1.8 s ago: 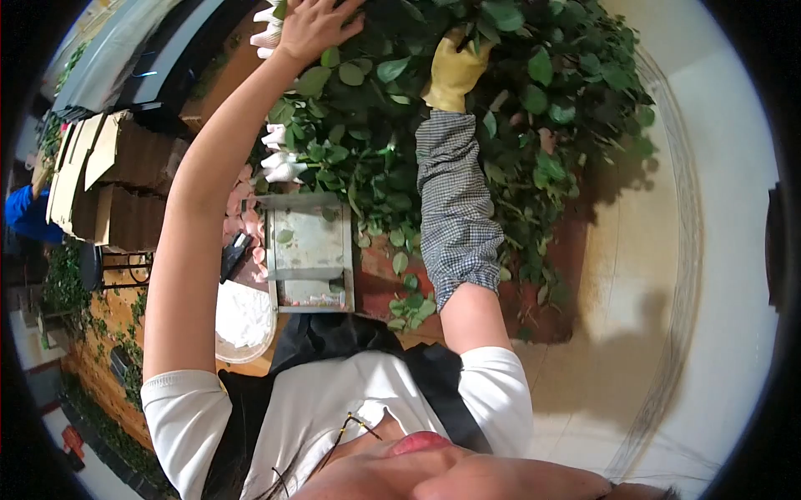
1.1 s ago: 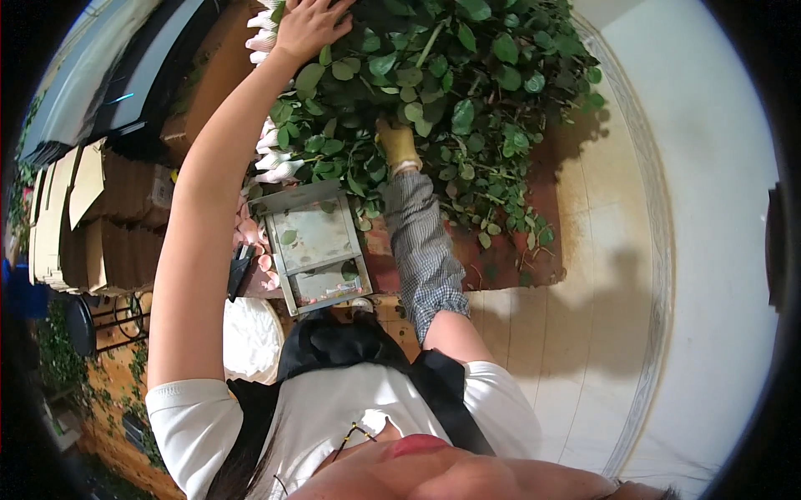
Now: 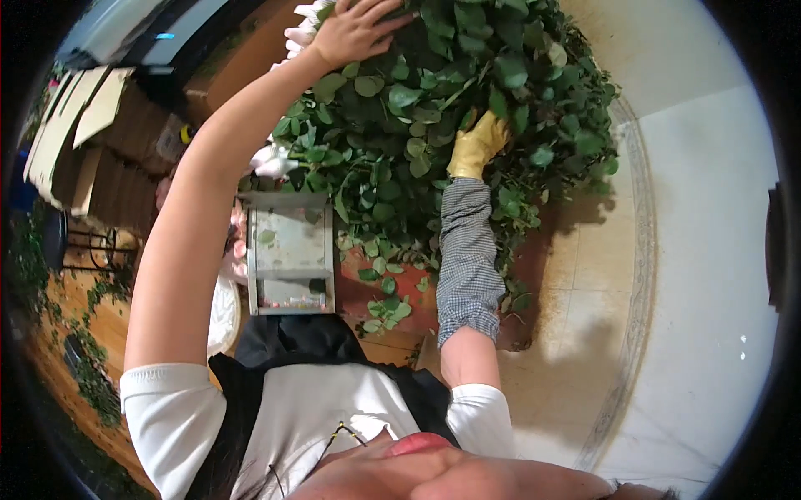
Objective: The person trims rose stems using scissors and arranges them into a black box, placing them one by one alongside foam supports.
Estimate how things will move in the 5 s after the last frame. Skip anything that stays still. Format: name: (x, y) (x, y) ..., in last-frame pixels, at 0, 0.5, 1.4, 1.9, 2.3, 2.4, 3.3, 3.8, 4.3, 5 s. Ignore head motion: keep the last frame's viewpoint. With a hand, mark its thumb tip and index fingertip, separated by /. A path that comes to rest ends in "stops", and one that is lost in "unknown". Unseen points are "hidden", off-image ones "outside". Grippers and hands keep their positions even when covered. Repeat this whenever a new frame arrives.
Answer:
teal-handled scissors: (181, 228) (181, 228) (181, 228) (172, 226) (173, 231) (201, 238) (375, 203) (370, 229) (384, 260) (384, 225)
left hand: (387, 40)/(408, 15) (202, 200)/(197, 179) (197, 238)/(186, 210) (181, 238)/(169, 226) (174, 212)/(190, 216) (214, 228)/(217, 212) (379, 56)/(426, 11) (392, 46)/(430, 1) (390, 47)/(428, 2) unknown
right hand: (469, 119)/(496, 101) (498, 152)/(527, 140) (358, 242)/(372, 219) (366, 227)/(379, 203) (309, 255)/(332, 223) (259, 266)/(278, 223) (396, 202)/(360, 185) (390, 220)/(352, 201) (399, 253)/(373, 226) (398, 219)/(372, 198)

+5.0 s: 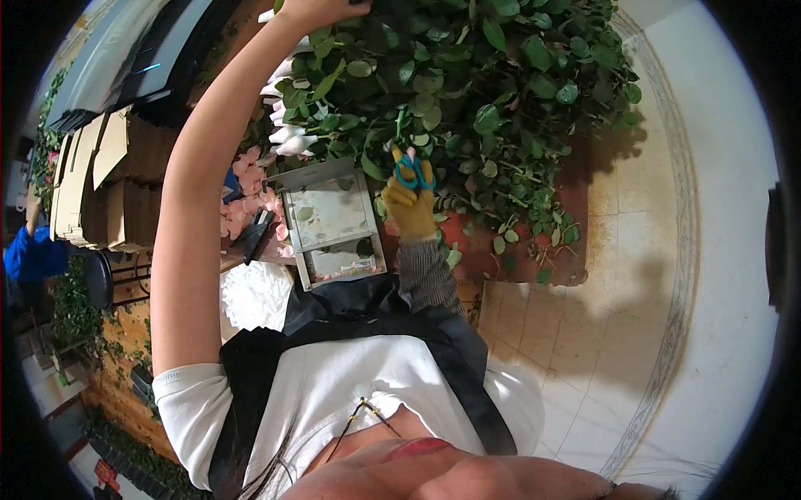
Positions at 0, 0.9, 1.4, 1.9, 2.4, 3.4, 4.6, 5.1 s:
teal-handled scissors: (413, 171) (465, 64) (489, 55) (514, 37) (545, 16) (547, 39) outside outside
right hand: (428, 164)/(397, 150) (491, 65)/(452, 38) (488, 45)/(528, 34) (499, 42)/(515, 33) (521, 10)/outside (533, 34)/(555, 21) outside outside

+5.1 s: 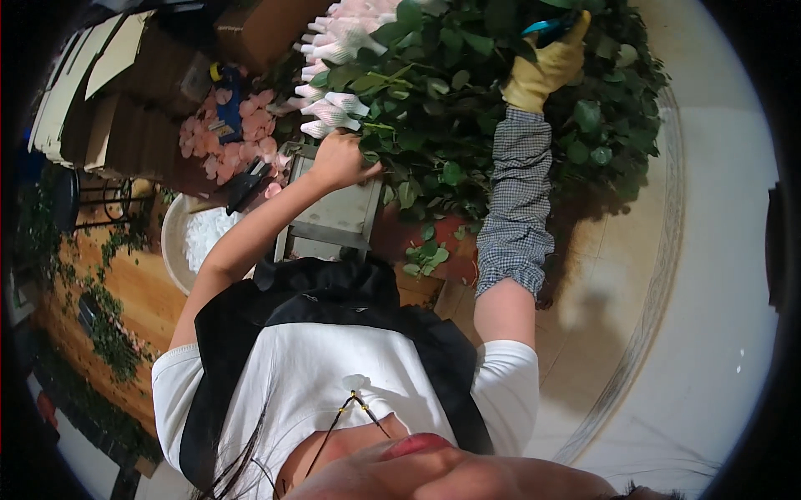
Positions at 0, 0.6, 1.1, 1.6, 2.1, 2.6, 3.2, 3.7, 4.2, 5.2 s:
teal-handled scissors: (548, 26) (567, 52) (375, 156) (212, 175) (189, 180) stops
black corrugated wrapping sheet: hidden hidden hidden hidden hidden hidden outside outside (252, 121) (326, 182)
left hand: (376, 166)/(363, 147) (320, 162)/(316, 151) (321, 211)/(297, 139) (223, 174)/(206, 169) (245, 153)/(244, 148) unknown
right hand: (554, 29)/(587, 17) (550, 43)/(590, 35) (390, 139)/(424, 91) (326, 199)/(335, 158) (344, 199)/(357, 177) (345, 201)/(349, 177) (362, 197)/(371, 175) outside (304, 236)/(247, 221) (342, 197)/(341, 189)

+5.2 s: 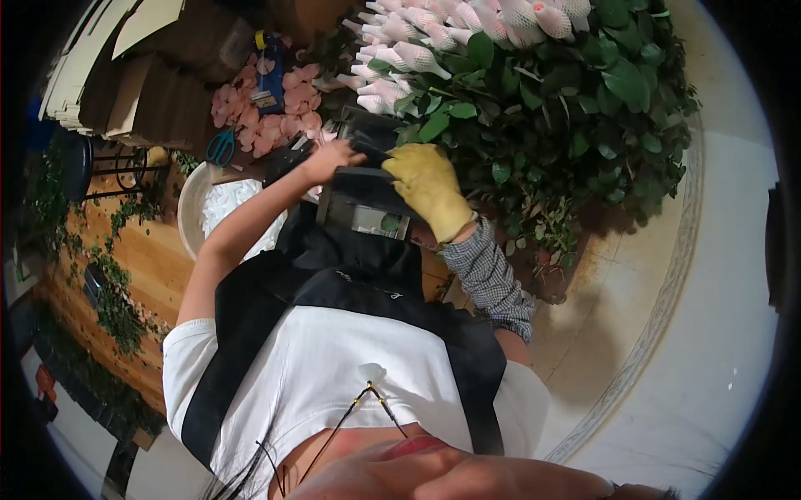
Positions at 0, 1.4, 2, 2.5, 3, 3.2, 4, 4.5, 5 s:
black corrugated wrapping sheet: (369, 162) (360, 188) (379, 183) (378, 187) (377, 183) (377, 182) (370, 182) (371, 185) (374, 194)
small brown cardboard piece: hidden hidden hidden hidden hidden hidden (131, 80) (341, 170) (352, 161)
left hand: (356, 169)/(355, 162) (364, 185)/(374, 144) (369, 188)/(382, 147) (137, 96)/(118, 87) (163, 24)/outside (182, 5)/outside (124, 96)/(123, 94) (337, 161)/(329, 165) (346, 152)/(331, 149)
right hand: (391, 181)/(392, 173) (439, 192)/(437, 179) (414, 198)/(403, 174) (398, 166)/(394, 146) (396, 164)/(389, 147) (397, 165)/(390, 149) (391, 162)/(386, 147) (388, 161)/(383, 146) (375, 172)/(363, 145)

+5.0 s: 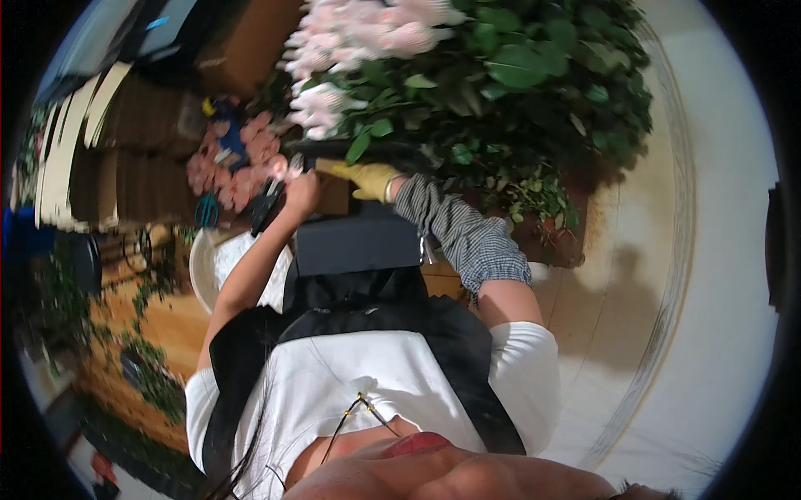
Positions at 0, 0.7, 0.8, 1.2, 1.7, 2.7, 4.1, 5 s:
pink rose in foam net: hidden hidden hidden hidden hidden (614, 30) (551, 64) (509, 63)
left hand: (326, 181)/(311, 182) (405, 116)/(425, 95) (425, 70)/(450, 47) outside outside (395, 7)/outside outside (418, 46)/(448, 6)
right hand: (354, 192)/(337, 170) (522, 101)/(543, 77) (519, 60)/(541, 38) (540, 10)/outside (577, 48)/(575, 35) (696, 60)/(698, 61) (611, 111)/(624, 89) (559, 97)/(566, 86)

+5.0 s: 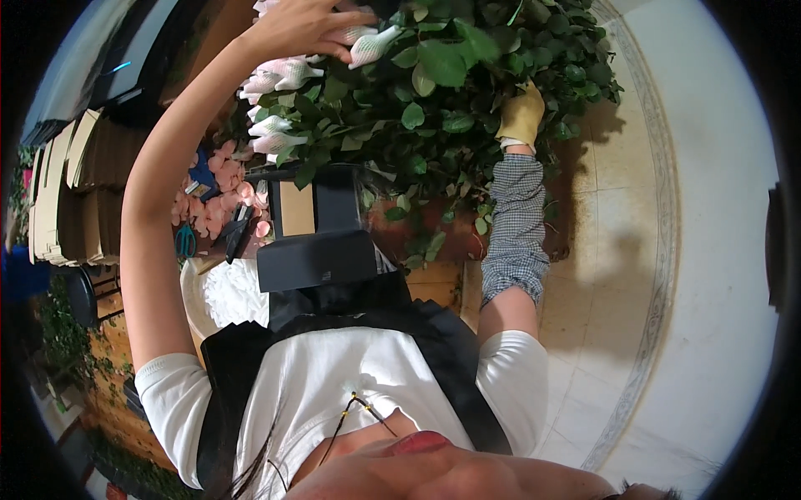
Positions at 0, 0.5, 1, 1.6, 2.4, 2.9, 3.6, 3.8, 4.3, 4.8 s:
pink rose in foam net: (444, 60) (610, 115) (369, 225) (380, 209) stops
pink rose in foam net: hidden hidden hidden (425, 114) (364, 219) (360, 218) (365, 228) stops
pink rose in foam net: hidden hidden hidden hidden hidden hidden (440, 71) (432, 116) (359, 204) (370, 203)
left hand: (348, 61)/(373, 15) (357, 34)/(372, 7) (349, 34)/(361, 6) (351, 37)/(369, 7) (346, 33)/(362, 4) (334, 23)/outside (339, 36)/(341, 3) (339, 35)/(337, 2) (331, 36)/(324, 7) (327, 20)/outside
right hand: (512, 87)/(519, 75) (618, 186)/(625, 174) (432, 236)/(434, 237) (522, 117)/(530, 100) (419, 229)/(411, 205) (403, 218)/(389, 200) (507, 139)/(511, 119) (527, 182)/(520, 163) (413, 213)/(415, 194) (452, 62)/(459, 48)

